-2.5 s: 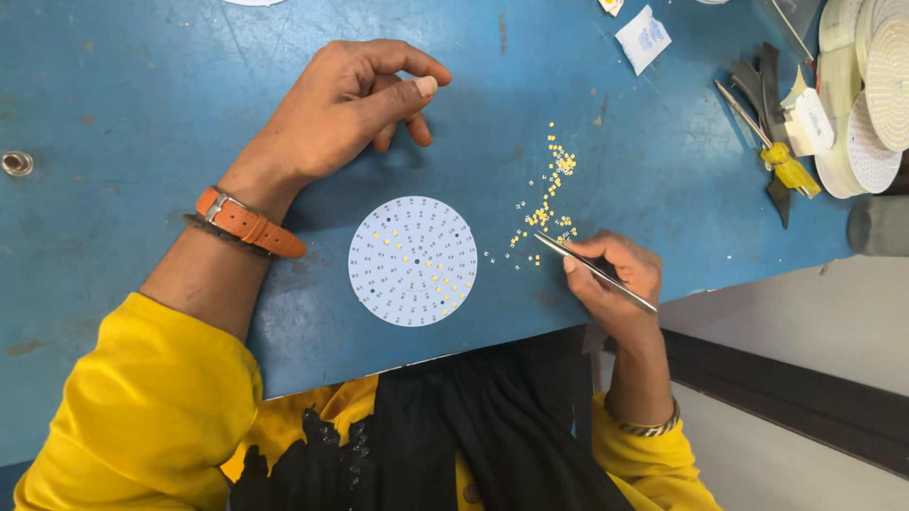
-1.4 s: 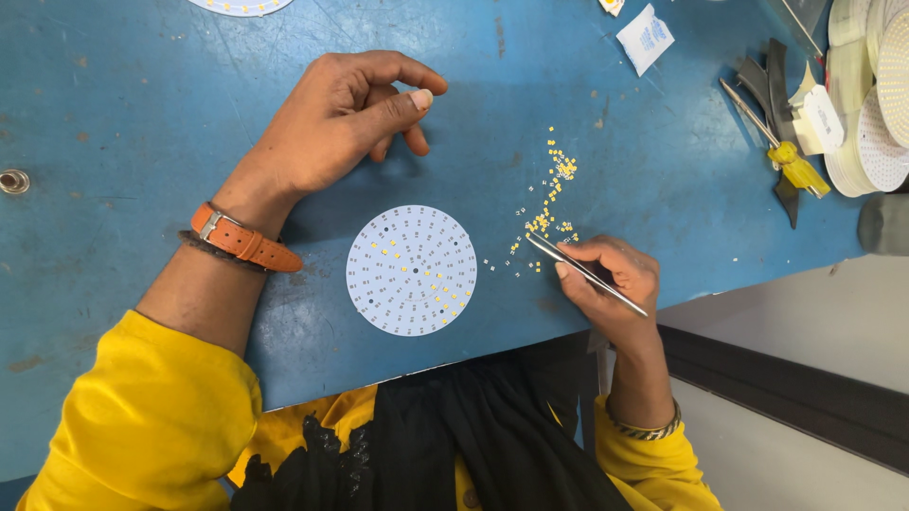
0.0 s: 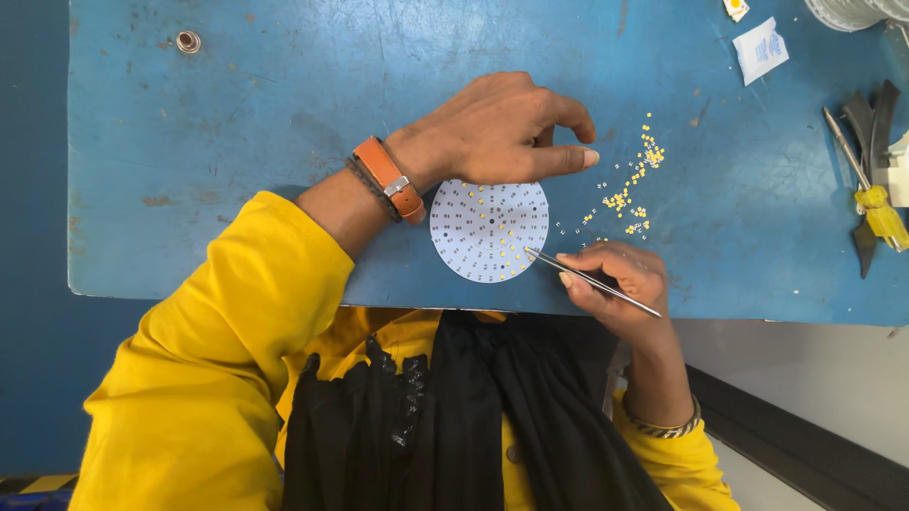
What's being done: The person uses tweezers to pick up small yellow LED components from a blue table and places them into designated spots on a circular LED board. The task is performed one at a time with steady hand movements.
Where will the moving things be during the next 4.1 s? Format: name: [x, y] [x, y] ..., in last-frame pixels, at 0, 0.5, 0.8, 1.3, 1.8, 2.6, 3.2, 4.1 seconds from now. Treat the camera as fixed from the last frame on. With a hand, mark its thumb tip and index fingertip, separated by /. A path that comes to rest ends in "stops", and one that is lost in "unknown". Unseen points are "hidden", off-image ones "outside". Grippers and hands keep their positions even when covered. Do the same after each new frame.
metal tweezers: [594, 282] [615, 268] [610, 258] [608, 277] [621, 292] [601, 289] [613, 279] [616, 277]
left hand: [588, 160]/[577, 135] [537, 58]/[545, 49] [511, 31]/[510, 31] [514, 50]/[517, 44] [528, 53]/[524, 53] [543, 49]/[536, 53] [528, 51]/[526, 49] [528, 53]/[526, 51]
right hand: [561, 277]/[565, 260] [587, 251]/[592, 238] [582, 243]/[589, 230] [580, 258]/[591, 244] [586, 280]/[591, 263] [571, 276]/[577, 256] [582, 265]/[595, 249] [587, 264]/[598, 249]

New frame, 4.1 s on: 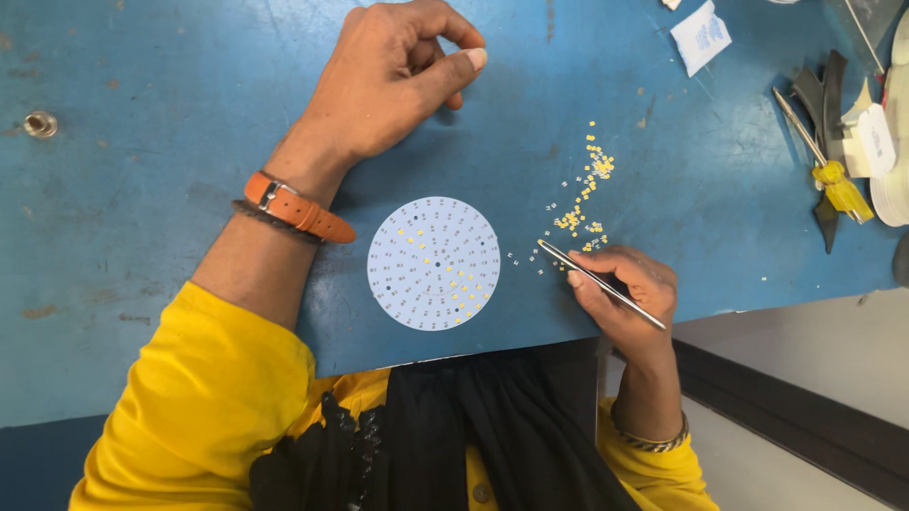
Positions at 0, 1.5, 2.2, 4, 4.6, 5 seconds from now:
metal tweezers: [602, 284] [621, 290] [658, 291] [564, 345] [606, 309] [610, 312]
round white LED board: [435, 264] [435, 264] [435, 264] [439, 295] stops
right hand: [570, 273]/[579, 256] [589, 272]/[601, 260] [642, 279]/[635, 274] [534, 324]/[546, 310] [578, 290]/[592, 279] [583, 288]/[594, 279]

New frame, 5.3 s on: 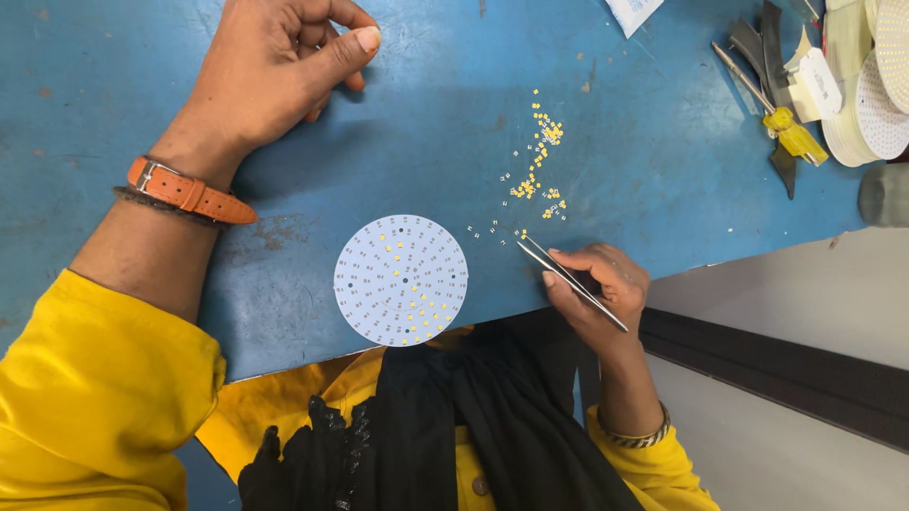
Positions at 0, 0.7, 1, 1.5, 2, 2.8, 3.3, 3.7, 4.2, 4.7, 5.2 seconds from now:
metal tweezers: [574, 284] [554, 302] [523, 309] [545, 298] [583, 273] [581, 272] [587, 270] [516, 301] [526, 289] [570, 291] [576, 250]
tiny yellow LED chip: [518, 237] [482, 277] [450, 287] hidden hidden hidden hidden hidden hidden hidden hidden
tiny yellow LED chip: hidden [526, 230] [526, 230] [526, 230] [526, 230] [526, 230] [526, 231] [427, 284] [434, 282] hidden hidden
left hand: [369, 38]/[368, 40] [383, 42]/[367, 70] [390, 42]/[370, 77] [382, 41]/[379, 37] [370, 51]/[368, 42] [371, 52]/[369, 42] [374, 52]/[371, 43] [396, 36]/[392, 40] [403, 34]/[379, 70] [374, 51]/[372, 41] [369, 57]/[367, 48]
right hand: [548, 268]/[559, 254] [523, 292]/[526, 278] [491, 306]/[493, 289] [514, 289]/[519, 269] [551, 263]/[559, 244] [550, 261]/[561, 244] [556, 260]/[564, 244] [487, 301]/[491, 284] [493, 293]/[490, 273] [545, 275]/[548, 261] [549, 234]/[558, 218]

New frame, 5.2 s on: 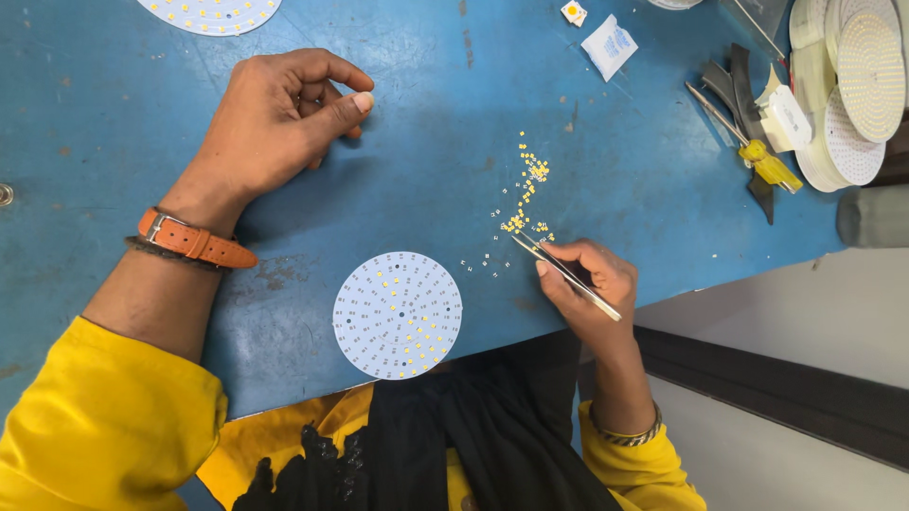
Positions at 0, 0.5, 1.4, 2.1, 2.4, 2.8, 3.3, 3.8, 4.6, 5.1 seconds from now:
metal tweezers: [567, 277] [570, 277] [478, 335] [507, 315] [591, 258] [561, 286] [567, 287] [569, 287] [529, 310] [575, 287]
tiny yellow LED chip: hidden [516, 236] [413, 293] hidden hidden hidden hidden hidden hidden hidden
tiny yellow LED chip: hidden hidden hidden hidden hidden hidden hidden [512, 248] [453, 304] hidden
left hand: [365, 103]/[364, 92] [364, 104]/[363, 92] [403, 82]/[397, 81] [385, 90]/[381, 85] [371, 97]/[370, 86] [369, 97]/[368, 86] [369, 97]/[367, 87] [372, 96]/[370, 86] [386, 87]/[368, 119] [378, 88]/[374, 85]
right hand: [540, 261]/[548, 246] [544, 265]/[550, 248] [444, 317]/[452, 303] [479, 292]/[488, 277] [566, 235]/[575, 230] [531, 270]/[541, 258] [538, 277]/[546, 258] [540, 277]/[546, 261] [497, 317]/[489, 296] [538, 280]/[544, 266]

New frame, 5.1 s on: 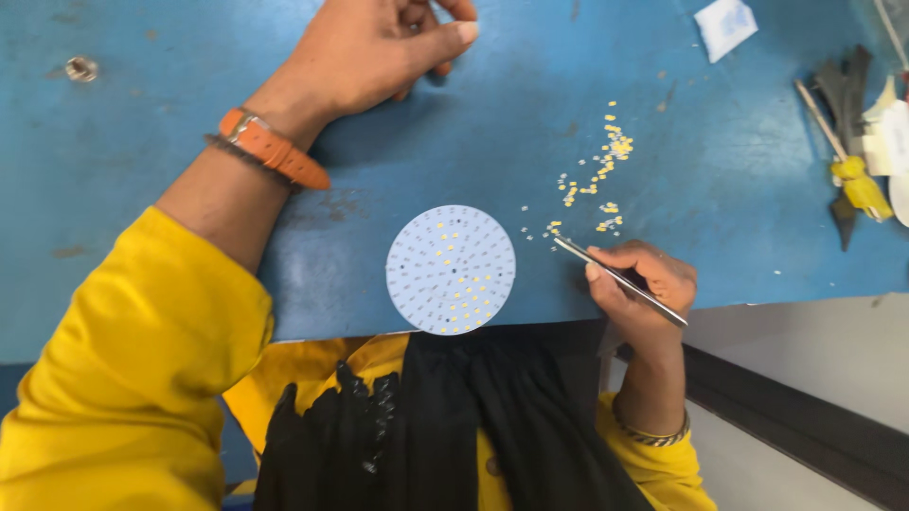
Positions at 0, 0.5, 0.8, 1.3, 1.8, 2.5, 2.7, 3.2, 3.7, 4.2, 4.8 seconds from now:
metal tweezers: [622, 281] [606, 281] [608, 284] [606, 283] [523, 301] [501, 295] [498, 295] [614, 315] [603, 278] [599, 274] [498, 283]
tiny yellow LED chip: hidden hidden hidden [544, 239] [460, 251] [450, 233] [449, 235] hidden hidden hidden hidden
tiny yellow LED chip: hidden hidden hidden hidden hidden hidden hidden hidden [548, 225] [549, 222] [445, 222]
left hand: [467, 32]/[461, 29] [460, 38]/[457, 29] [459, 39]/[456, 29] [459, 39]/[456, 31] [485, 30]/[479, 25] [495, 24]/[485, 21] [495, 22]/[484, 20] [470, 33]/[465, 28] [454, 39]/[453, 27] [456, 39]/[454, 30] [488, 29]/[482, 23]
right hand: [584, 267]/[593, 254] [574, 266]/[587, 251] [575, 269]/[588, 253] [575, 272]/[585, 254] [492, 286]/[502, 273] [471, 275]/[485, 265] [467, 273]/[479, 263] [581, 286]/[593, 274] [575, 260]/[585, 243] [572, 257]/[582, 238] [469, 261]/[481, 248]

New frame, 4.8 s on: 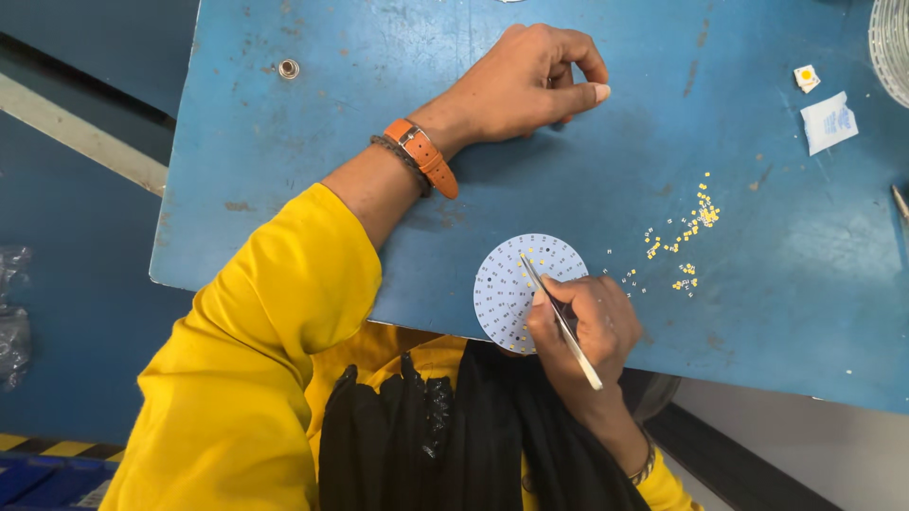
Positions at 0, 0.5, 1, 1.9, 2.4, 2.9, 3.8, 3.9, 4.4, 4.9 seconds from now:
metal tweezers: [561, 321] [560, 320] [668, 344] [560, 311] [549, 301] [678, 313] [666, 309] [636, 314] [552, 303] [620, 311]
tiny yellow LED chip: hidden hidden hidden hidden hidden hidden [639, 244] [601, 247] [509, 243] hidden
left hand: [600, 94]/[594, 88] [600, 92]/[592, 87] [578, 93]/[573, 87] [597, 89]/[590, 86] [598, 89]/[592, 87] [576, 97]/[574, 89] [577, 97]/[576, 89] [583, 96]/[581, 89] [597, 91]/[591, 89] [588, 95]/[582, 90]
right hand: [537, 294]/[551, 285] [541, 297]/[559, 287] [644, 315]/[657, 305] [539, 288]/[552, 275] [525, 276]/[539, 266] [660, 277]/[668, 274] [643, 276]/[654, 269] [614, 280]/[626, 273] [525, 281]/[539, 268] [596, 279]/[610, 269]

